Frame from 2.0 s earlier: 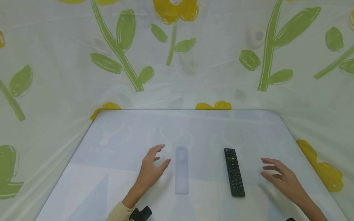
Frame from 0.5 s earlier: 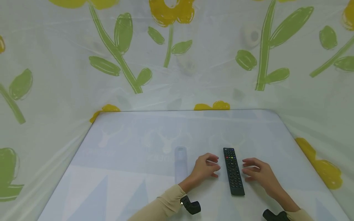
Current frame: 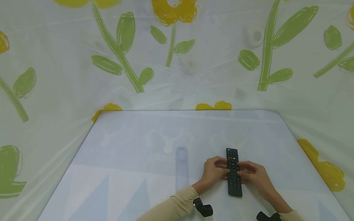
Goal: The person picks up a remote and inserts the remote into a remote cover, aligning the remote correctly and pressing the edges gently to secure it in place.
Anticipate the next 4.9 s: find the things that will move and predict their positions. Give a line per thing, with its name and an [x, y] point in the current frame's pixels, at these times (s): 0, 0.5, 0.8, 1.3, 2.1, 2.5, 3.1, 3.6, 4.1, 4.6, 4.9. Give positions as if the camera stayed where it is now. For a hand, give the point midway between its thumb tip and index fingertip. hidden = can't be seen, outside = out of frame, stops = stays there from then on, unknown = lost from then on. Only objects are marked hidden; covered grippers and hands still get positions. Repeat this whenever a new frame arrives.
black remote control: [233, 171] [233, 171] [233, 170] [231, 167] [228, 163] [226, 160] [224, 159] [222, 157] [216, 155] [211, 152] [208, 151]
left hand: [228, 167] [229, 168] [228, 168] [227, 165] [224, 159] [222, 158] [219, 156] [214, 153] [210, 152] [206, 151] [201, 150]
right hand: [237, 168] [237, 168] [237, 167] [236, 164] [233, 161] [232, 162] [229, 162] [226, 159] [221, 158] [216, 152] [210, 149]

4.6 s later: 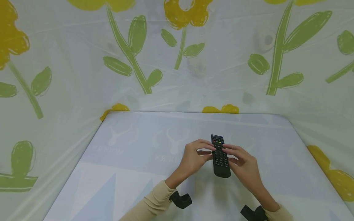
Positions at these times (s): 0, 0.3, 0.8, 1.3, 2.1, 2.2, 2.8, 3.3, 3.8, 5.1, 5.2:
black remote control: [220, 155] [217, 153] [214, 147] [208, 138] [199, 133] [198, 133] [194, 135] [191, 137] [189, 138] [187, 140] [188, 140]
translucent silicone remote cover: [189, 182] [189, 182] [189, 182] [189, 182] [189, 182] [189, 182] [189, 182] [189, 182] [189, 182] [192, 175] [193, 175]
left hand: [214, 153] [210, 152] [206, 146] [200, 141] [194, 134] [193, 133] [189, 134] [188, 136] [186, 138] [183, 140] [183, 140]
right hand: [224, 155] [219, 152] [214, 146] [208, 142] [201, 134] [200, 134] [196, 135] [193, 135] [190, 136] [190, 157] [190, 158]

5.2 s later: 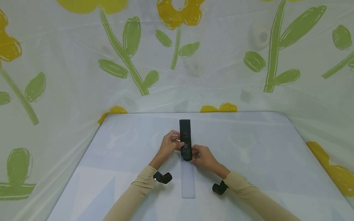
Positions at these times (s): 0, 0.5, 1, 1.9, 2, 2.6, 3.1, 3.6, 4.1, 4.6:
black remote control: [186, 141] [186, 141] [186, 141] [186, 142] [187, 141] [188, 140] [190, 137] [193, 132] [196, 125] [198, 122]
translucent silicone remote cover: [188, 174] [187, 174] [187, 175] [189, 177] [189, 177] [190, 176] [191, 174] [194, 170] [196, 165] [199, 161]
left hand: [181, 141] [182, 141] [182, 141] [181, 140] [182, 141] [182, 146] [183, 143] [187, 138] [190, 132] [192, 129]
right hand: [189, 158] [191, 159] [192, 163] [189, 151] [190, 150] [192, 148] [193, 144] [196, 139] [200, 133] [201, 131]

